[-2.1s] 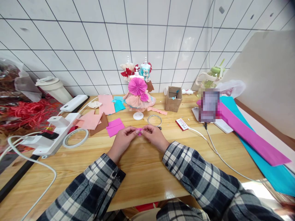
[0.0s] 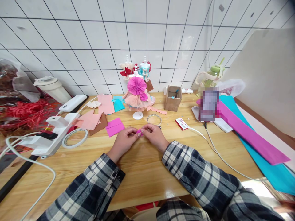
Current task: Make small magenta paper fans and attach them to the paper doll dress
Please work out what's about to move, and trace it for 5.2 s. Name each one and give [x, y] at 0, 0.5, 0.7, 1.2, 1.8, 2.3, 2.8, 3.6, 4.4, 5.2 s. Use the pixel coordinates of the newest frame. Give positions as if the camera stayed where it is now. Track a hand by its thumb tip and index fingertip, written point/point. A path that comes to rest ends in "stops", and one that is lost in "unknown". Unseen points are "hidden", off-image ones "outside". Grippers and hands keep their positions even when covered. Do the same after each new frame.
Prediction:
left hand: [142, 134]/[141, 134] [142, 133]/[141, 129] [140, 133]/[140, 131] [138, 130]/[138, 129] [136, 128]/[136, 127] stops
right hand: [141, 130]/[141, 131] [142, 128]/[143, 129] [142, 128]/[143, 129] [143, 127]/[142, 125] [150, 131]/[151, 130] [144, 127]/[143, 132] [141, 130]/[140, 133] stops

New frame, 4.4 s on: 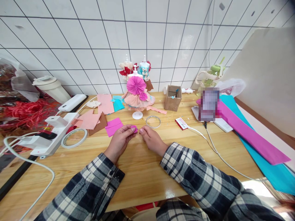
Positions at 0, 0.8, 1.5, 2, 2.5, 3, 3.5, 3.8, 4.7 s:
right hand: [140, 130]/[140, 135] [141, 129]/[140, 134] [140, 130]/[140, 135] [140, 130]/[140, 134] [139, 130]/[140, 134] [143, 127]/[144, 131] [140, 130]/[142, 133] [140, 130]/[142, 133] [144, 131]/[145, 129]

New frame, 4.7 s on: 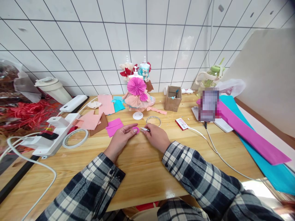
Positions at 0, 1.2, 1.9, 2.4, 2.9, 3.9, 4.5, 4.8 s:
small magenta paper fan: [136, 130] [138, 131] [143, 131] [142, 131] [135, 109] stops
mini mannequin in peach and magenta paper dress: [137, 95] [137, 95] [136, 97] [134, 99] [135, 106] stops
left hand: [137, 130]/[138, 125] [141, 134]/[141, 133] [134, 117]/[132, 113] [136, 114]/[136, 116] [134, 121]/[135, 118] stops
right hand: [144, 131]/[145, 130] [141, 131]/[141, 129] [144, 131]/[144, 131] [142, 132]/[143, 132] [138, 109]/[138, 110] [137, 110]/[137, 110] [136, 111]/[135, 108] [137, 112]/[137, 107]

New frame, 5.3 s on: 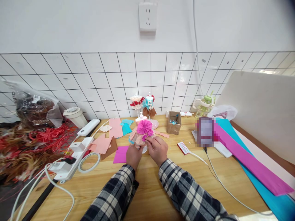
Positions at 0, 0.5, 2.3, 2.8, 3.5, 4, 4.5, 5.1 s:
small magenta paper fan: [144, 138] [144, 138] [149, 149] [153, 155] [149, 147] [145, 138] [144, 138] [144, 140]
left hand: [142, 145]/[142, 143] [142, 145]/[141, 144] [143, 148]/[141, 145] [141, 152]/[139, 147] [144, 142]/[142, 149] stops
right hand: [147, 141]/[145, 139] [146, 141]/[146, 138] [150, 152]/[151, 150] [155, 156]/[155, 155] [152, 149]/[151, 148] [146, 140]/[149, 139] [146, 141]/[147, 140] [148, 143]/[146, 137]

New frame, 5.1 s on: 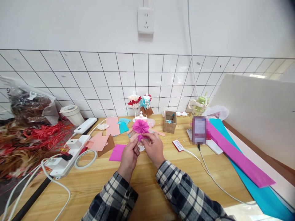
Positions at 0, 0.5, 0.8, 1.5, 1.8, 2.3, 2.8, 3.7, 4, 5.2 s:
small magenta paper fan: [140, 138] [139, 137] [139, 137] [139, 133] [141, 125] [143, 124] stops
mini mannequin in peach and magenta paper dress: [141, 131] [141, 132] [141, 132] [140, 129] [142, 122] stops
folded magenta paper strip: [118, 153] [118, 153] [118, 153] [118, 153] [118, 153] [118, 153] [119, 152] [133, 160] [140, 153] [140, 159]
left hand: [138, 139]/[137, 142] [132, 139]/[131, 139] [134, 148]/[133, 148] [142, 150]/[143, 144] [144, 142]/[144, 137] [141, 142]/[142, 140] [118, 153]/[119, 148] [127, 160]/[130, 159] [141, 162]/[138, 152] [129, 156]/[137, 156]
right hand: [144, 139]/[142, 135] [149, 154]/[145, 147] [149, 157]/[144, 155] [155, 155]/[151, 153] [154, 155]/[150, 155] [156, 151]/[152, 152] [157, 151]/[154, 147] [144, 160]/[143, 161] [145, 155]/[145, 157] [157, 146]/[155, 146]

